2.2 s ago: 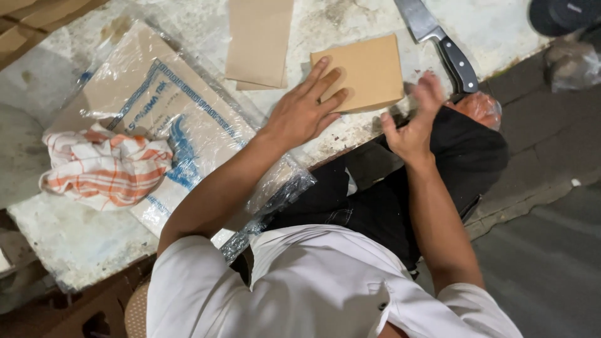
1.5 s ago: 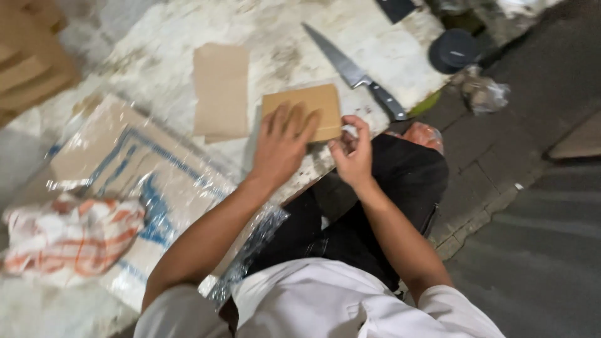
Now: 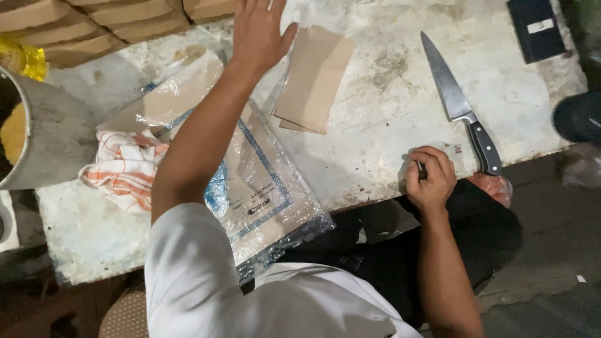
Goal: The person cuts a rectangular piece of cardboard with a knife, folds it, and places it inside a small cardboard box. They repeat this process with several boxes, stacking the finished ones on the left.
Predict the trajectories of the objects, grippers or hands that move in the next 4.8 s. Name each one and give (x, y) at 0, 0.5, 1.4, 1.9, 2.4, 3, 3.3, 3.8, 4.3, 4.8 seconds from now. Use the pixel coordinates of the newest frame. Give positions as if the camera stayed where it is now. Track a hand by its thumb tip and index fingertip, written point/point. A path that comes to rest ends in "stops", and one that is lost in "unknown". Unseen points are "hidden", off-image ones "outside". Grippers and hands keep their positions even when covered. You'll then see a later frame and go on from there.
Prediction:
small brown cardboard box: hidden hidden (397, 130) (393, 117) (391, 114) (392, 113) (391, 115) (392, 118) (397, 107) (395, 116)
rectangular brown liner sheet: (315, 79) (315, 79) (315, 79) (315, 79) (310, 85) (306, 85) (300, 77) (294, 80) (403, 130) (397, 135)
right hand: (413, 158)/(410, 158) (416, 160)/(412, 159) (421, 167)/(444, 142) (423, 163)/(432, 145) (421, 164)/(430, 144) (421, 164)/(429, 145) (421, 164)/(429, 145) (421, 166)/(430, 146) (419, 163)/(457, 146) (422, 162)/(423, 150)

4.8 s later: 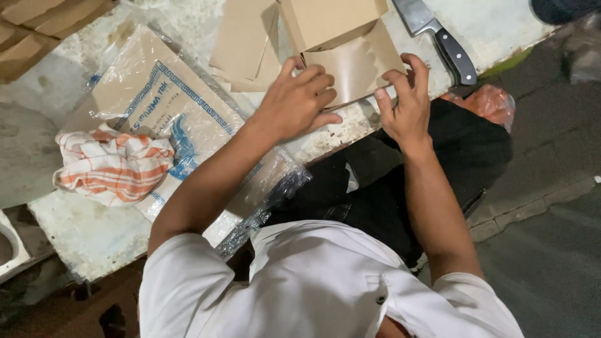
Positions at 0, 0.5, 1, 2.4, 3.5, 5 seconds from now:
small brown cardboard box: (344, 45) (337, 46) (335, 47) (343, 69) (266, 42) outside
rectangular brown liner sheet: (353, 68) (339, 74) (345, 72) hidden hidden hidden
left hand: (341, 119)/(330, 94) (334, 126)/(321, 110) (278, 3)/outside (314, 113)/(327, 101) (287, 62)/(301, 39) unknown
right hand: (381, 89)/(384, 77) (365, 81)/(385, 79) (374, 94)/(392, 65) (392, 89)/(399, 66) (386, 97)/(395, 82) (372, 109)/(366, 106)

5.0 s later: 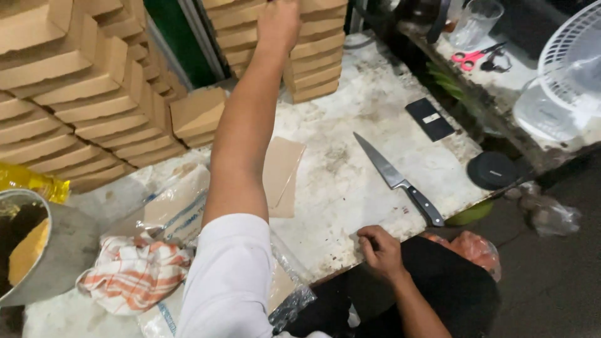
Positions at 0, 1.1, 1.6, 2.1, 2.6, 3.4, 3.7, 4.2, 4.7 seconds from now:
small brown cardboard box: hidden (345, 206) (337, 197) (335, 196) (334, 195) (341, 196) (340, 192) (336, 199) (334, 195)
rectangular brown liner sheet: (282, 173) (282, 173) (282, 173) (276, 187) (275, 184) (347, 209) (347, 210) (336, 214) (338, 211)
right hand: (364, 237)/(360, 235) (356, 231)/(383, 209) (358, 231)/(366, 228) (357, 234)/(363, 228) (358, 232)/(362, 226) (361, 232)/(384, 215) (358, 233)/(363, 223) (358, 236)/(365, 228) (360, 231)/(378, 212)

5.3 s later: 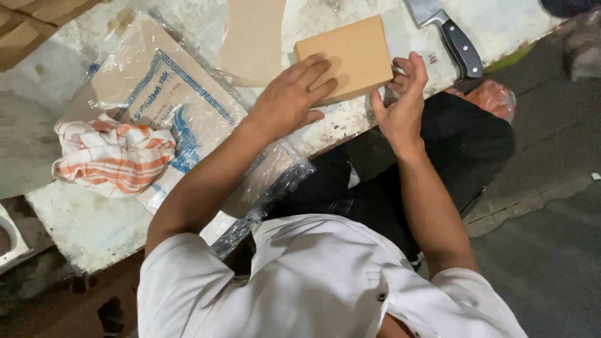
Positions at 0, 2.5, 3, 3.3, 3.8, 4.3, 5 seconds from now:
small brown cardboard box: (344, 59) outside outside outside hidden hidden hidden
small brown cardboard box: hidden hidden outside outside (370, 33) (337, 27) (366, 9)
rectangular brown liner sheet: (252, 39) (252, 39) (252, 39) (252, 39) (252, 39) (252, 39) (254, 18)
right hand: (374, 88)/(411, 56) (341, 84)/(341, 77) (347, 79)/(342, 75) (365, 65)/(372, 46) (390, 56)/(418, 18) (378, 57)/(386, 49) (393, 49)/(407, 38)

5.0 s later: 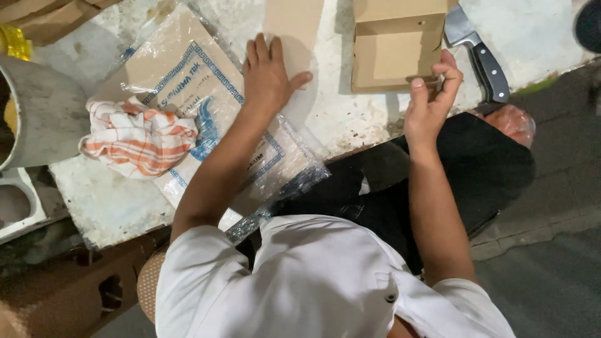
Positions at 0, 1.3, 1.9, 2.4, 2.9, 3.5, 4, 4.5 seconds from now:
small brown cardboard box: (398, 39) (390, 39) (387, 32) (379, 35) (373, 39) (371, 44) (365, 49) (377, 67)
rectangular brown liner sheet: (289, 38) (259, 23) (386, 55) (377, 65) (375, 64) (366, 70) (364, 76) hidden
left hand: (309, 71)/(272, 35) (220, 6)/outside (357, 42)/(343, 40) (364, 73)/(355, 50) (352, 121)/(344, 93) (352, 114)/(328, 99) (326, 5)/outside (330, 67)/(352, 44)
right hand: (420, 80)/(435, 71) (413, 81)/(426, 71) (412, 80)/(451, 51) (402, 85)/(417, 61) (395, 85)/(404, 81) (387, 80)/(402, 67) (391, 103)/(418, 61) (390, 97)/(446, 58)

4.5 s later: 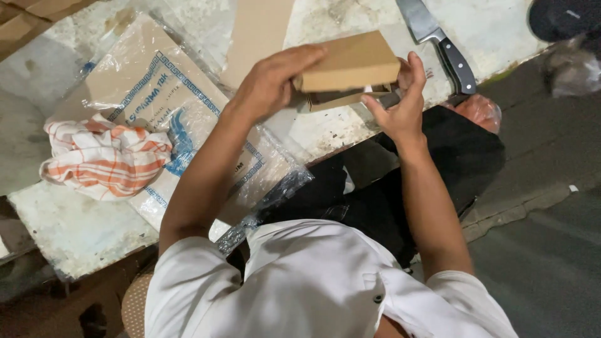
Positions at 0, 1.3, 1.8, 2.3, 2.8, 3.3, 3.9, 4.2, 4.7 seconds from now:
small brown cardboard box: (347, 69) (264, 26) outside outside outside outside hidden hidden hidden
small brown cardboard box: hidden hidden hidden hidden hidden hidden outside (361, 40) (362, 35)
left hand: (301, 70)/(321, 47) (281, 42)/(294, 15) outside unknown
right hand: (363, 96)/(413, 56) (363, 84)/(376, 54) (359, 97)/(360, 83) (360, 92)/(359, 85) (369, 86)/(364, 83) (367, 82)/(364, 83) (395, 78)/(432, 46) (389, 81)/(409, 49) (400, 76)/(420, 52)

